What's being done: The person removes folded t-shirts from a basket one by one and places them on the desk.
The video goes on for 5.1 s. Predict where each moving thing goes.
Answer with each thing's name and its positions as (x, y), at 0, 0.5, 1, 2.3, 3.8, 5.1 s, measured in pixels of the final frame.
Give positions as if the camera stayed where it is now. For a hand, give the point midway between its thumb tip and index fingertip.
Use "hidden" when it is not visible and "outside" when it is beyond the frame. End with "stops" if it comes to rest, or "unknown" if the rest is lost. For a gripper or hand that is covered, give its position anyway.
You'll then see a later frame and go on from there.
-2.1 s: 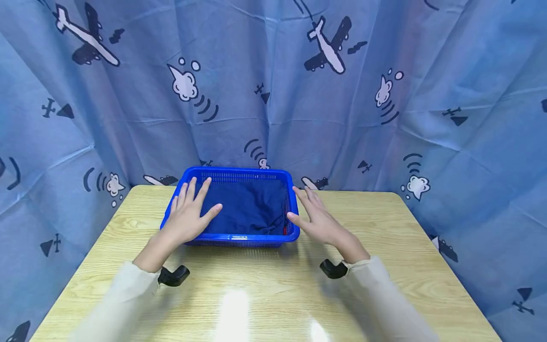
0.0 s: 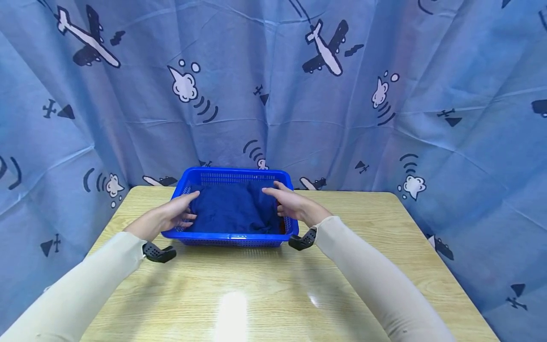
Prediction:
navy blue folded t-shirt: (234, 208) (234, 209) (233, 208) (234, 208) (237, 201) (285, 185)
left hand: (205, 194) (214, 198) (210, 195) (213, 197) (213, 192) (256, 177)
right hand: (279, 185) (279, 191) (278, 195) (283, 194) (282, 186) (332, 172)

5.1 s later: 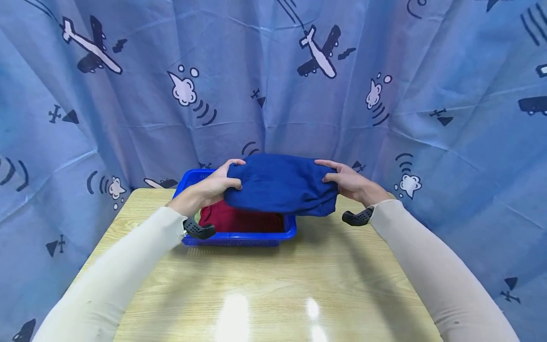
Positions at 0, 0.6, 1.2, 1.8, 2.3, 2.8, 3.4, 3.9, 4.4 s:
navy blue folded t-shirt: (281, 184) (310, 190) (331, 198) (337, 209) (331, 216) stops
left hand: (253, 176) (286, 183) (314, 193) (325, 201) (323, 199) (326, 192) (296, 191) (270, 195) (237, 192)
right hand: (327, 171) (349, 176) (364, 183) (371, 195) (366, 197) (357, 192) (332, 184) (308, 184) (285, 184)

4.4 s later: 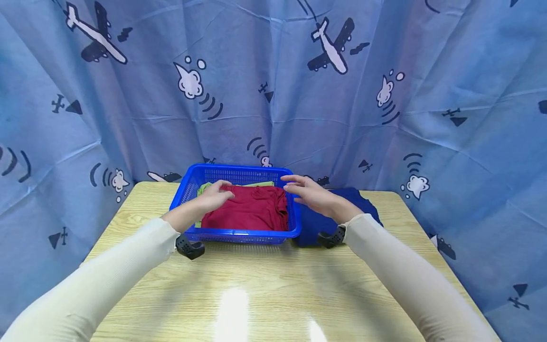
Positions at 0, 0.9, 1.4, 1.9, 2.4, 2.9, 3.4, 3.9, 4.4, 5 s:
left hand: (242, 189) (222, 195) (224, 200) (228, 200) (230, 201) (230, 200) (233, 197) (233, 201) (234, 197) (236, 194)
right hand: (292, 183) (280, 182) (286, 184) (276, 185) (276, 185) (268, 193) (273, 195) (276, 193) stops

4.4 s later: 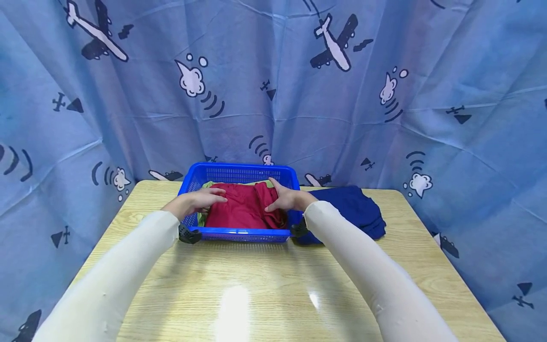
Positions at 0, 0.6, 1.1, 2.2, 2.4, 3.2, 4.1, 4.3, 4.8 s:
red folded t-shirt: (244, 206) (246, 206) (246, 205) (250, 206) (252, 207) (250, 206) (266, 186) (277, 188) (305, 195)
left hand: (236, 196) (238, 193) (232, 186) (244, 181) (251, 190) (247, 197) (249, 170) (257, 170) (283, 178)
right hand: (276, 193) (279, 190) (285, 183) (279, 187) (278, 189) (278, 192) (307, 170) (317, 172) (346, 183)

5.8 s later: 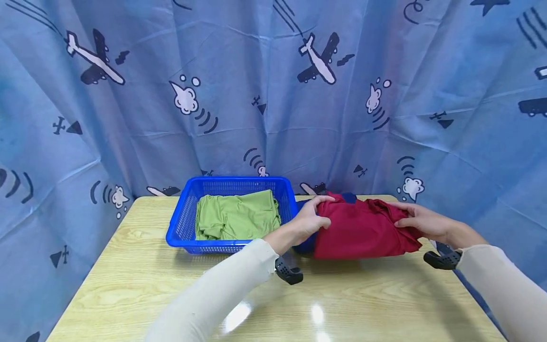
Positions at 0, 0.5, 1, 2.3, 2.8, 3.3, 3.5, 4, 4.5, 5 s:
red folded t-shirt: (364, 227) (386, 244) (399, 255) (409, 265) stops
left hand: (341, 213) (363, 232) (372, 244) (383, 249) (379, 246) (368, 236) (362, 231) (360, 227) (331, 212) (291, 208)
right hand: (394, 212) (413, 229) (427, 239) unknown

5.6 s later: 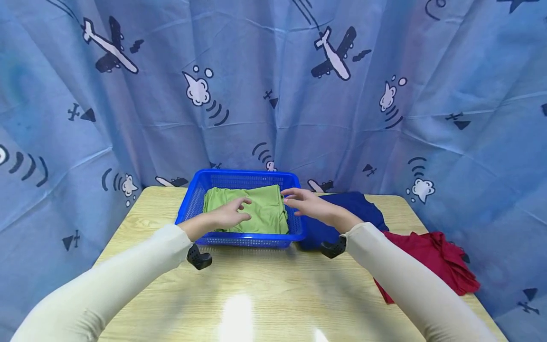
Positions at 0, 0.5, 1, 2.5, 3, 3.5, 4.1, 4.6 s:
light green folded t-shirt: (246, 210) (246, 210) (245, 210) (245, 211) (246, 212) (246, 206) (245, 199) (246, 198)
left hand: (261, 208) (238, 207) (231, 208) (241, 209) (243, 209) (240, 196) (231, 186) (230, 184)
right hand: (291, 197) (279, 201) (279, 201) (274, 208) (270, 212) (277, 199) (282, 188) (285, 185)

